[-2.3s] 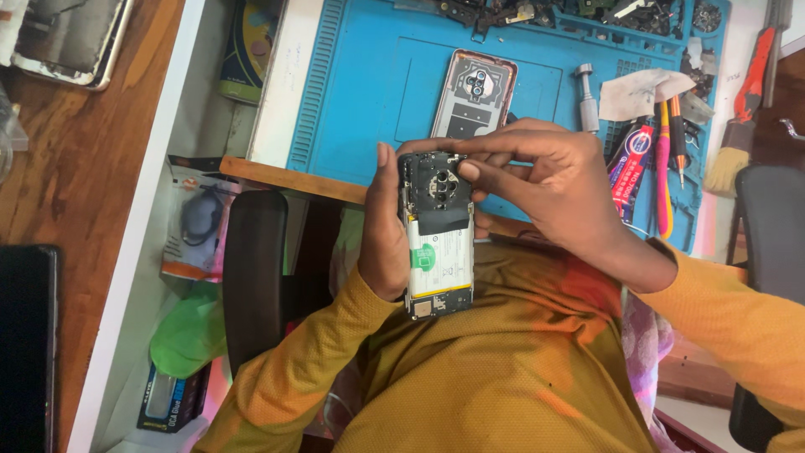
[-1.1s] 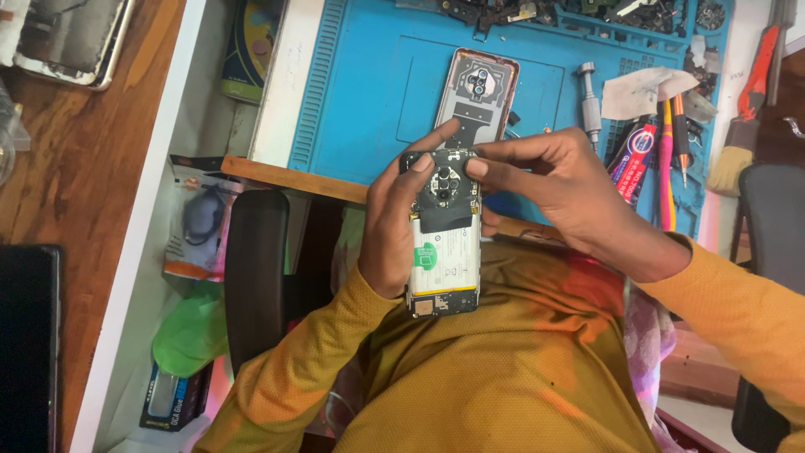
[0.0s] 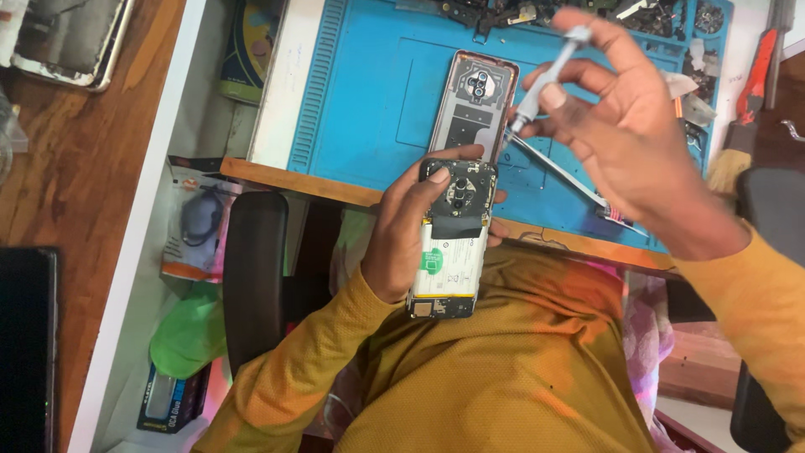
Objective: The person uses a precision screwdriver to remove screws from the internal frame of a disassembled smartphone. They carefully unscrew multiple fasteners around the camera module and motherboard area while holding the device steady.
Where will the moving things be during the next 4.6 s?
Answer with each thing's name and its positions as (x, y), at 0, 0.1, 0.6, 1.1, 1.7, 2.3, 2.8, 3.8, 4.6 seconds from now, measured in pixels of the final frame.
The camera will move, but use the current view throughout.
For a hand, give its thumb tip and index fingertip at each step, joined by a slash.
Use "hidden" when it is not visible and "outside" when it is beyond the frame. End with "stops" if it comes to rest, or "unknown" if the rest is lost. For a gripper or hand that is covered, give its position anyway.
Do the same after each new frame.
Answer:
opened smartphone with exposed battery: (450, 239) (452, 241) (464, 248) (462, 248) (469, 257) (467, 259) (463, 264) stops
silver precision screwdriver: (538, 92) (529, 94) (512, 119) (509, 127) (495, 148) (481, 168) (478, 165) (477, 149) (477, 159)
left hand: (439, 173)/(480, 153) (444, 173)/(483, 152) (459, 181)/(494, 163) (457, 178)/(492, 167) (464, 185)/(478, 198) (474, 187)/(497, 191) (470, 185)/(492, 195) (469, 186)/(489, 196) (478, 177)/(489, 196)
right hand: (551, 96)/(561, 22) (535, 102)/(557, 22) (503, 145)/(563, 38) (499, 151)/(565, 49) (481, 165)/(485, 138) (491, 162)/(494, 128) (492, 158)/(474, 146) (498, 152)/(470, 127) (483, 159)/(476, 119)

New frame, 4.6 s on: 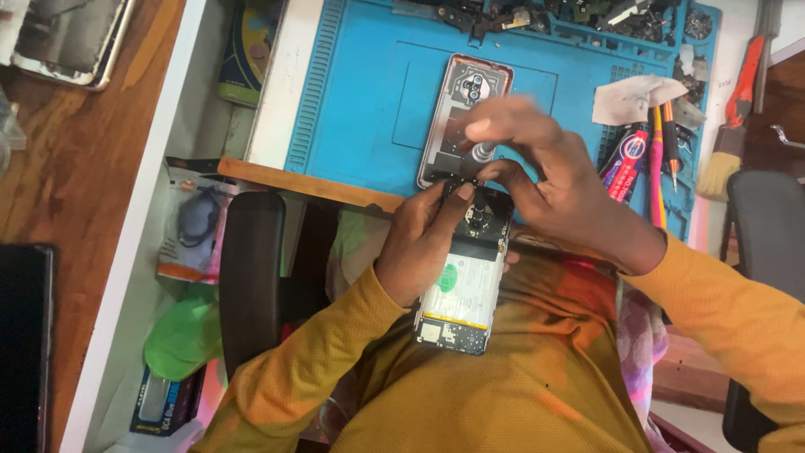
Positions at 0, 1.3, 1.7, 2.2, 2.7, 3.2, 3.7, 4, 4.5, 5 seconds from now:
opened smartphone with exposed battery: (464, 267) (466, 265) (426, 231) (398, 206) (401, 207) (401, 204) (403, 206) (404, 207) (405, 207) (409, 212)
silver precision screwdriver: (475, 160) (470, 156) (560, 68) (488, 124) (476, 124) (509, 110) (489, 125) stops
left hand: (476, 180)/(487, 199) (476, 188)/(485, 199) (429, 162)/(461, 136) (415, 164)/(401, 115) (411, 159)/(406, 123) (421, 160)/(402, 125) (425, 161)/(409, 125) (427, 162)/(411, 127) (431, 172)/(410, 123) (428, 168)/(401, 105)
right hand: (481, 162)/(475, 122) (480, 160)/(464, 103) (538, 88)/(614, 10) (478, 146)/(505, 61) (468, 154)/(493, 65) (498, 127)/(543, 44) (479, 148)/(519, 54) (477, 149)/(520, 56) (474, 152)/(530, 66) (475, 154)/(543, 64)

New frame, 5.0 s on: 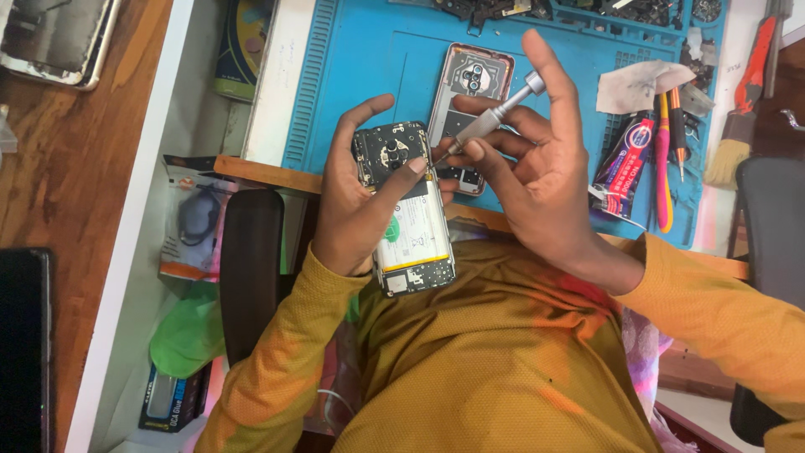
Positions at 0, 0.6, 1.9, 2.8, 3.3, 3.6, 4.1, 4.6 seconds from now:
opened smartphone with exposed battery: (405, 208) (404, 209) (404, 217) (405, 216) (405, 220) (405, 220) (404, 221) (377, 187)
silver precision screwdriver: (487, 121) (478, 134) (463, 149) (468, 144) (459, 157) (460, 150) (453, 147) (544, 86)
left hand: (422, 163)/(395, 98) (421, 163)/(390, 101) (417, 171)/(393, 118) (424, 164)/(399, 108) (423, 164)/(398, 110) (422, 166)/(400, 113) (420, 169)/(396, 117) (352, 135)/(343, 82)
right hand: (471, 147)/(540, 53) (462, 163)/(509, 76) (476, 147)/(460, 103) (458, 175)/(470, 107) (481, 165)/(463, 122) (479, 158)/(467, 110) (447, 162)/(450, 101) (531, 92)/(583, 28)

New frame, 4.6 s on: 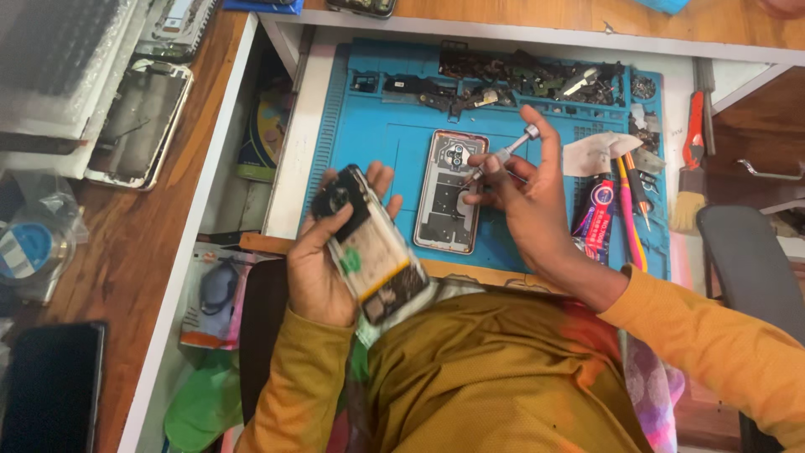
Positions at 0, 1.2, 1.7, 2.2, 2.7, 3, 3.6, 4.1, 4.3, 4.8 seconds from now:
opened smartphone with exposed battery: (371, 248) (407, 285) (419, 289) stops
silver precision screwdriver: (501, 156) (487, 180) (450, 205) (440, 218) stops
left hand: (347, 207)/(339, 168) (348, 211)/(416, 183) (364, 213)/(432, 195) (367, 217)/(434, 197) (369, 218)/(434, 199) (372, 218)/(428, 207) (371, 217)/(429, 209) (371, 218)/(432, 201) (369, 218)/(431, 201) (372, 218)/(439, 206)
right hand: (490, 162)/(524, 111) (487, 191)/(506, 123) (448, 224)/(465, 150) (435, 239)/(454, 158) (433, 243)/(454, 159) (434, 246)/(457, 156) (434, 239)/(457, 155) (433, 238)/(457, 155) (433, 239)/(458, 156) (434, 243)/(464, 159)

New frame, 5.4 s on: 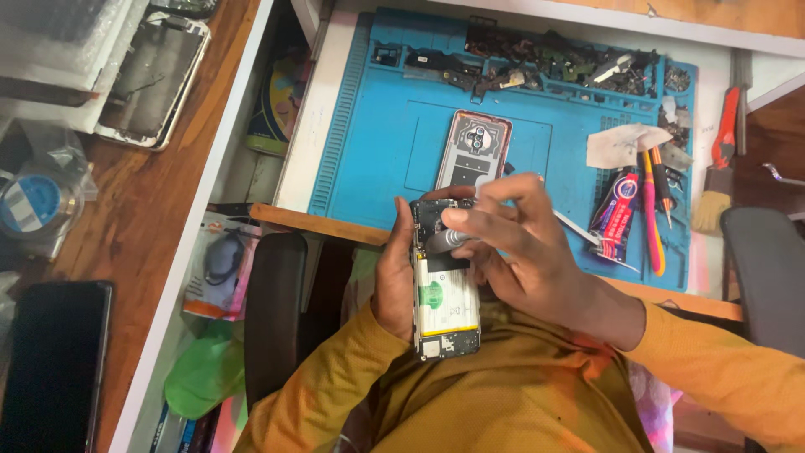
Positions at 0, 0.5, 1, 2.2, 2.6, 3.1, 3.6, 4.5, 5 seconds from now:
opened smartphone with exposed battery: (445, 279) (446, 277) (442, 276) (449, 279) (448, 279) (449, 275) (440, 271) (436, 269) (409, 252)
silver precision screwdriver: (447, 239) (437, 246) (433, 240) (441, 232) (437, 244) (546, 132) (519, 145) (517, 143) (508, 144)
left hand: (396, 194)/(469, 191) (388, 187)/(465, 193) (381, 199)/(452, 195) (389, 199)/(455, 192) (393, 198)/(459, 194) (397, 194)/(469, 192) (384, 188)/(466, 188) (379, 184)/(462, 183) (340, 178)/(415, 165)
right hand: (468, 240)/(449, 212) (437, 258)/(431, 225) (446, 258)/(437, 221) (464, 229)/(434, 206) (456, 232)/(433, 230) (539, 142)/(595, 77) (513, 153)/(555, 89) (512, 152)/(549, 89) (503, 155)/(539, 88)

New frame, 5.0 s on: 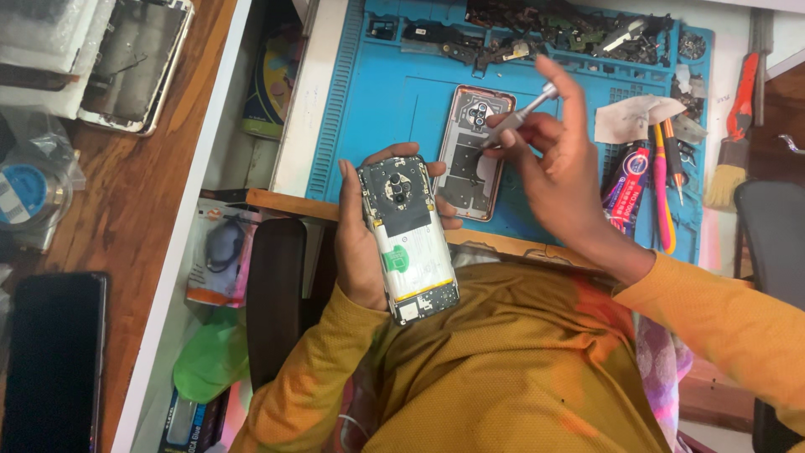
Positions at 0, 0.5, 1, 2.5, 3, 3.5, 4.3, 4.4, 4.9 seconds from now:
opened smartphone with exposed battery: (409, 239) (411, 240) (429, 251) (429, 251) (441, 265) stops
silver precision screwdriver: (511, 123) (509, 125) (508, 135) (503, 137) (514, 149) (520, 147) (515, 152) stops
left hand: (335, 163)/(413, 147) (341, 164)/(418, 150) (415, 174)/(453, 163) (417, 173)/(451, 162) (450, 192)/(467, 197) (446, 191)/(458, 198) (450, 195)/(463, 197) (450, 195)/(466, 194) (449, 193)/(463, 201)
right hand: (505, 136)/(543, 62) (503, 136)/(541, 64) (509, 143)/(540, 69) (501, 146)/(530, 73) (513, 160)/(561, 86) (518, 159)/(572, 87) (512, 165)/(568, 89) (513, 167)/(567, 89) (513, 170)/(565, 95)

